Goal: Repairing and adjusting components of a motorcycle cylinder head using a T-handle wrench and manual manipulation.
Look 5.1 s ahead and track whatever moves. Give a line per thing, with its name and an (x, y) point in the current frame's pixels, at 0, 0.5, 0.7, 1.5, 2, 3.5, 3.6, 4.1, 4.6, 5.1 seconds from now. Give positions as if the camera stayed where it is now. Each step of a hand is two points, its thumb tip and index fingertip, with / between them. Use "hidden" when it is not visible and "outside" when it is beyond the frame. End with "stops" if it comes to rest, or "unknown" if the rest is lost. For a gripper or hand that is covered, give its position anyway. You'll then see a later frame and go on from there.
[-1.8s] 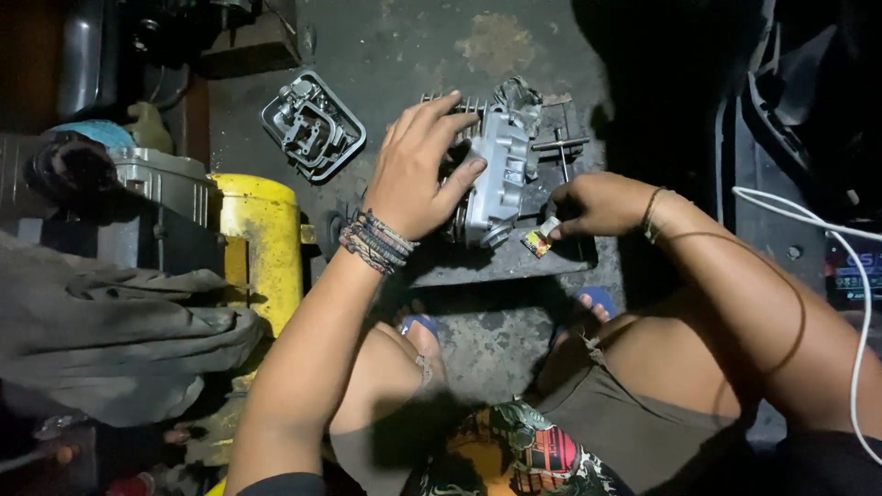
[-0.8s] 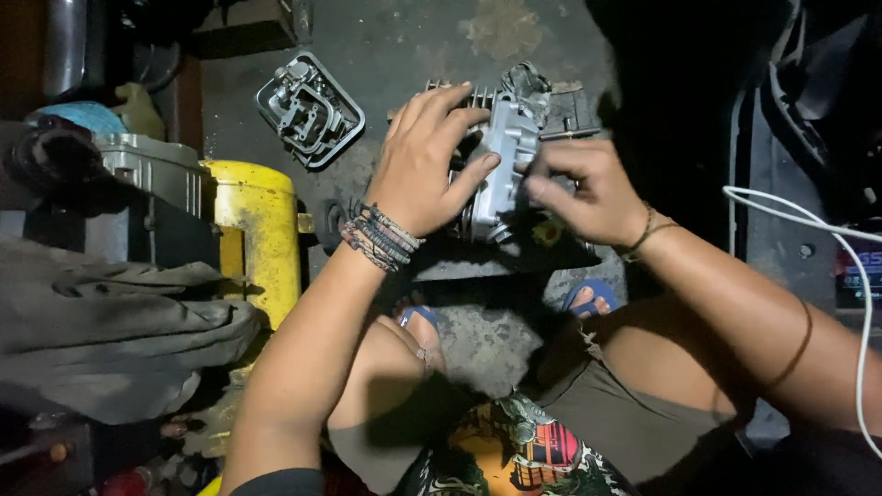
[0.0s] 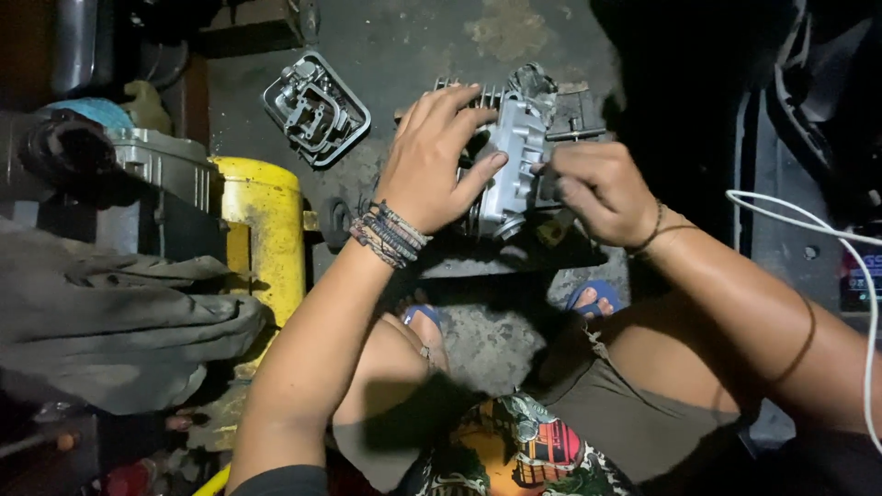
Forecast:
right hand: (558, 182)/(569, 198) (560, 167)/(547, 189) (581, 152)/(553, 183) (555, 182)/(567, 192) (533, 167)/(548, 135) (552, 194)/(527, 167) (551, 199)/(525, 169) (548, 211)/(525, 163) (550, 198)/(534, 168) (548, 195)/(534, 162)

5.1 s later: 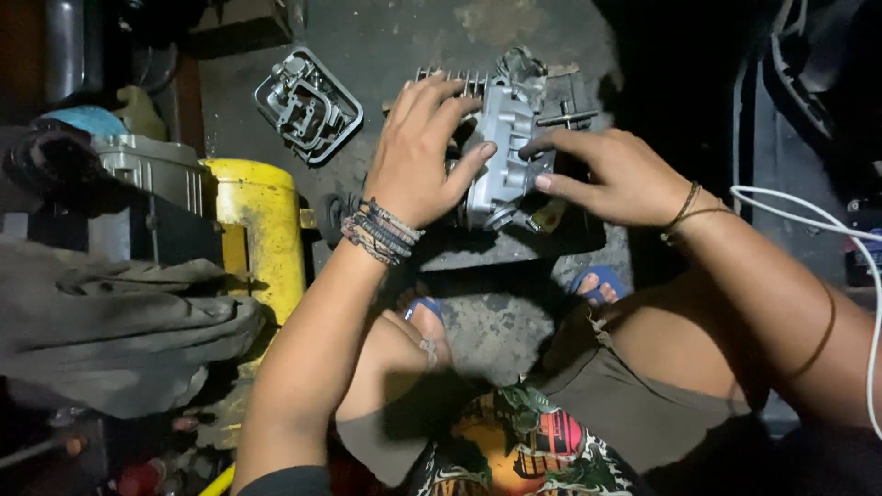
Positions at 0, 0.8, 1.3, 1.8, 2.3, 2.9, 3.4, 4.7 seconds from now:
right hand: (538, 183)/(523, 150) (547, 190)/(515, 157) (587, 164)/(518, 149) (546, 177)/(517, 151) (541, 182)/(516, 147) (548, 171)/(538, 154) (541, 181)/(522, 158) (550, 232)/(512, 176)

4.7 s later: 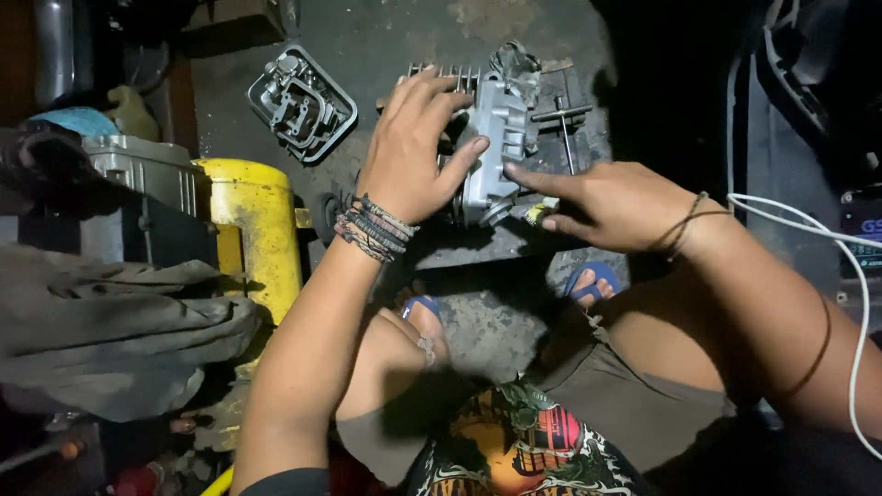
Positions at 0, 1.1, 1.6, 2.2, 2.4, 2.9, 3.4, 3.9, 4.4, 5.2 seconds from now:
dirty grey rag: (515, 66) (515, 66) (515, 66) (515, 66) (515, 66) (556, 106) (547, 101) (546, 109) stops
right hand: (545, 226)/(506, 170) (545, 204)/(510, 135) (549, 202)/(515, 156) (565, 118)/(562, 109) (534, 142)/(540, 100) (566, 98)/(573, 92) (514, 169)/(532, 155) (518, 165)/(535, 165) (527, 162)/(543, 167) (555, 127)/(550, 116)

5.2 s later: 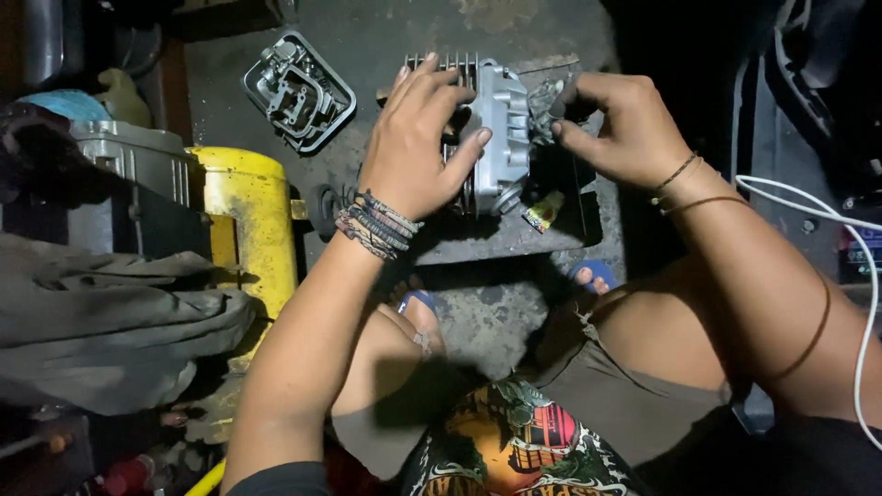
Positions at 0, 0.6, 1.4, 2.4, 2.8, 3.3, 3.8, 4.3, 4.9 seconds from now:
right hand: (558, 124)/(554, 113) (555, 148)/(549, 130) (538, 137)/(538, 129) (530, 135)/(530, 123) (547, 126)/(549, 118) (551, 153)/(525, 131) (545, 134)/(522, 128) (531, 143)/(511, 135) (610, 104)/(598, 103)

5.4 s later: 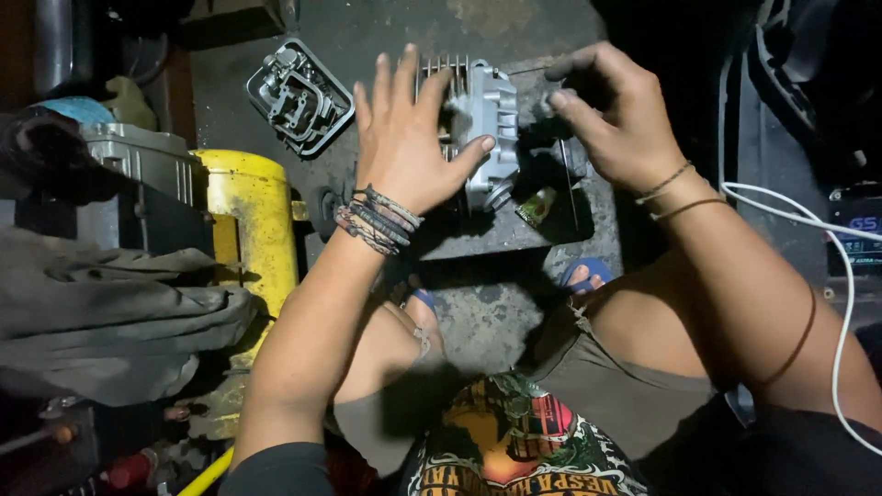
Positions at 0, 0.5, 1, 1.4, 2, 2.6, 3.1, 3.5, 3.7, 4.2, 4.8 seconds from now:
dirty grey rag: (546, 113) (518, 124) (546, 134) (548, 133) (526, 129) (534, 129) (533, 137) (534, 135) (529, 140) (516, 138) (513, 136)
T-handle wrench: (566, 165) (566, 165) (566, 165) (566, 165) (566, 165) (566, 165) (590, 174) (561, 114) (571, 129) (598, 166) (576, 137)
left hand: (491, 138)/(450, 67) (471, 153)/(456, 68) (472, 150)/(455, 73) (472, 150)/(455, 73) (474, 147)/(484, 90) (472, 154)/(504, 142) (470, 151)/(501, 139) (465, 151)/(498, 136) stops
right hand: (553, 93)/(555, 74) (505, 140)/(515, 130) (588, 96)/(589, 84) (576, 168)/(573, 124) (528, 134)/(527, 125) (558, 188)/(599, 172) (610, 162)/(605, 174) (632, 69)/(620, 89) (573, 113)/(579, 121) (522, 149)/(530, 146) (540, 145)/(528, 136)

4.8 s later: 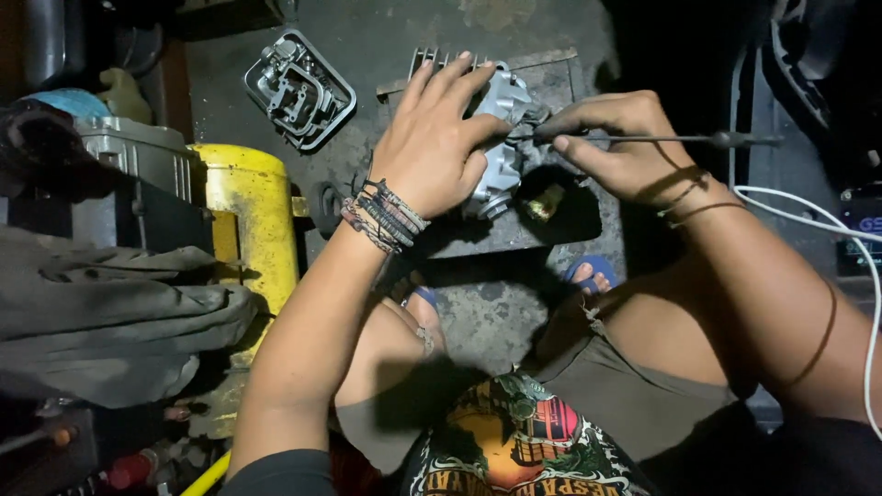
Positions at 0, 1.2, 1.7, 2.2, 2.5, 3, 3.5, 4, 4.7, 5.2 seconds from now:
T-handle wrench: (645, 138) (639, 139) (643, 123) (640, 125) (633, 132) (640, 128) (644, 140) (638, 143) (641, 138) (687, 118)
left hand: (482, 151)/(504, 132) (477, 132)/(471, 62) (471, 133)/(465, 62) (470, 135)/(467, 68) (470, 140)/(470, 73) (466, 137)/(470, 71) (468, 135)/(471, 71) (466, 138)/(470, 70) (495, 169)/(508, 141) (492, 167)/(502, 145)
right hand: (554, 141)/(541, 132) (540, 140)/(523, 141) (552, 137)/(533, 135) (540, 135)/(525, 132) (537, 137)/(525, 133) (539, 133)/(526, 133) (551, 142)/(537, 142) (550, 142)/(537, 148) (545, 141)/(528, 139) (584, 124)/(573, 121)

